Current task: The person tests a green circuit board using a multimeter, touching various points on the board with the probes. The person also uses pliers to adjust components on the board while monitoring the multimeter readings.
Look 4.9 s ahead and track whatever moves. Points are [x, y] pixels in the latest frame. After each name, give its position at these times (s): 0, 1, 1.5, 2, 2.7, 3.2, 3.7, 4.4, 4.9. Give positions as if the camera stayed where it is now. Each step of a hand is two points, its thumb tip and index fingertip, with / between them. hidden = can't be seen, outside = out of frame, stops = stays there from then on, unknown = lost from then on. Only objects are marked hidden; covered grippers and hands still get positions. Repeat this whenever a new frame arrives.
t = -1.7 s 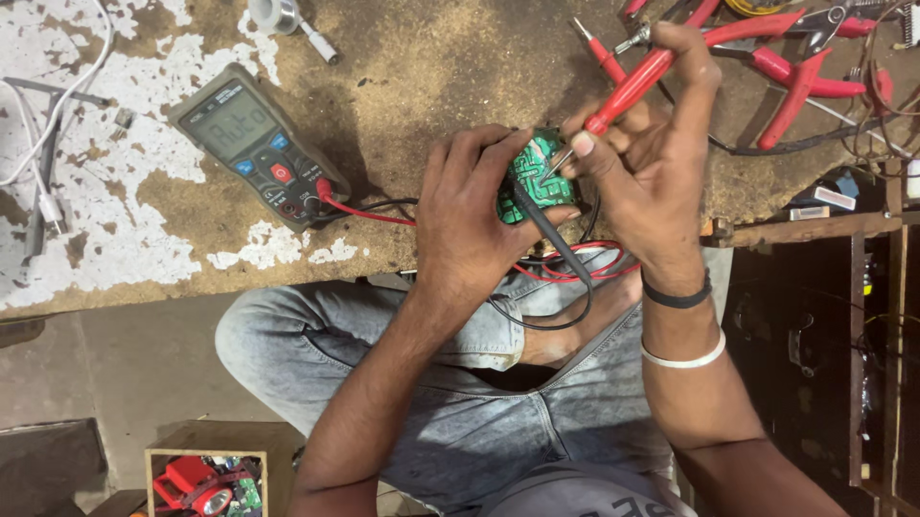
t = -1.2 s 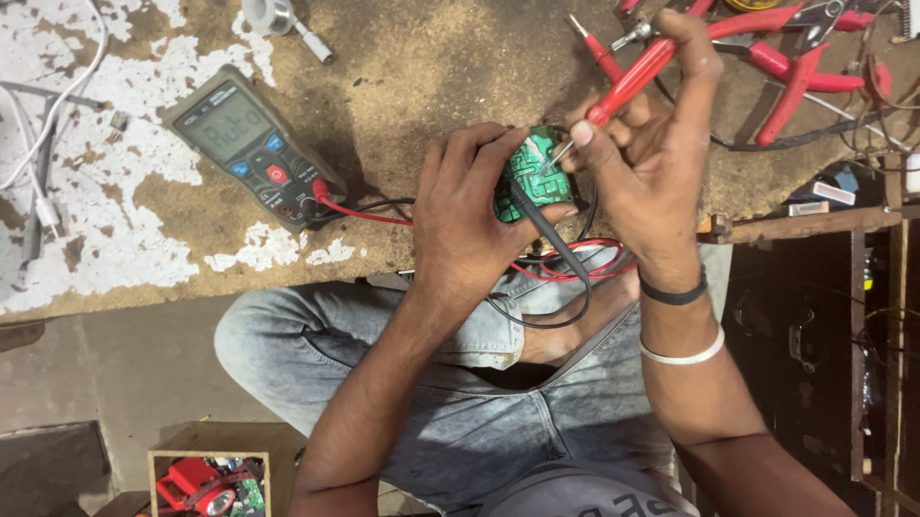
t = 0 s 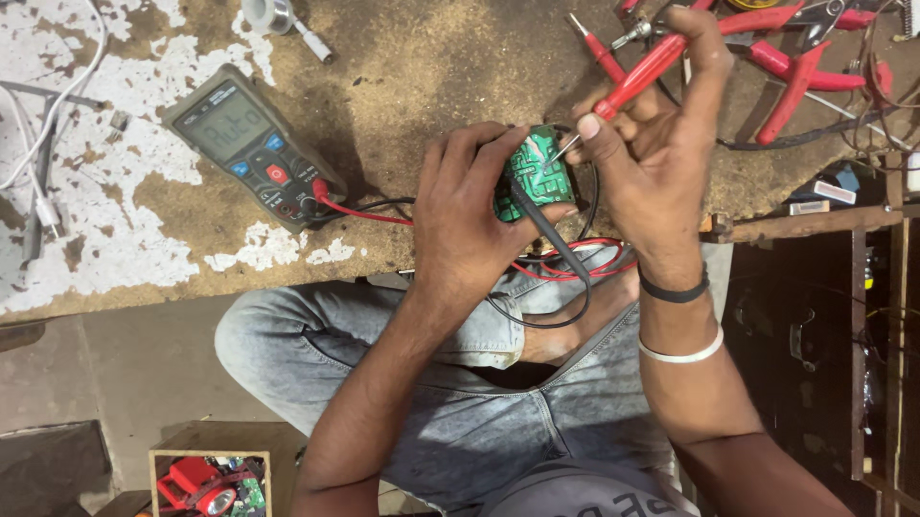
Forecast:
red-handled screwdriver: [627, 88] [619, 93] [612, 100] [614, 101] [619, 100] [617, 95] [617, 90] stops

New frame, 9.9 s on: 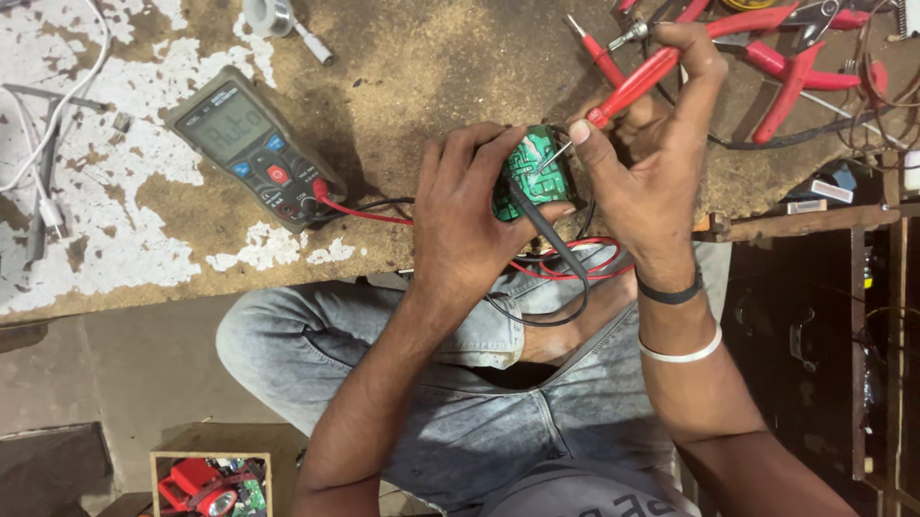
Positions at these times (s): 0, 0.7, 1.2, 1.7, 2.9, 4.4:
red-handled screwdriver: [621, 96] [616, 99] [615, 98] [613, 103] [611, 111] [610, 229]
right hand: [566, 125]/[662, 48] [561, 131]/[658, 38] [562, 129]/[655, 50] [560, 127]/[654, 46] [564, 142]/[649, 64] [589, 228]/[592, 206]

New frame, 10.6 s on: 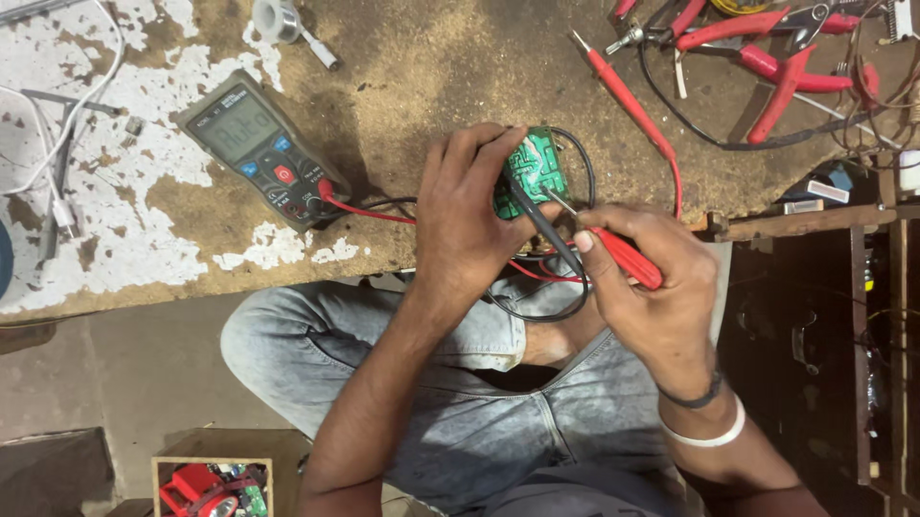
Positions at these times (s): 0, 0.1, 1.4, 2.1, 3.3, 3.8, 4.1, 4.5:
red-handled screwdriver: [609, 243] [604, 236] [611, 242] [607, 231] [610, 231] [596, 230] [599, 238] [615, 256]
right hand: [579, 229]/[585, 210] [580, 232]/[589, 214] [573, 229]/[581, 210] [575, 222]/[580, 202] [586, 223]/[589, 198] [600, 217]/[587, 198] [579, 242]/[578, 195] [583, 238]/[567, 201]

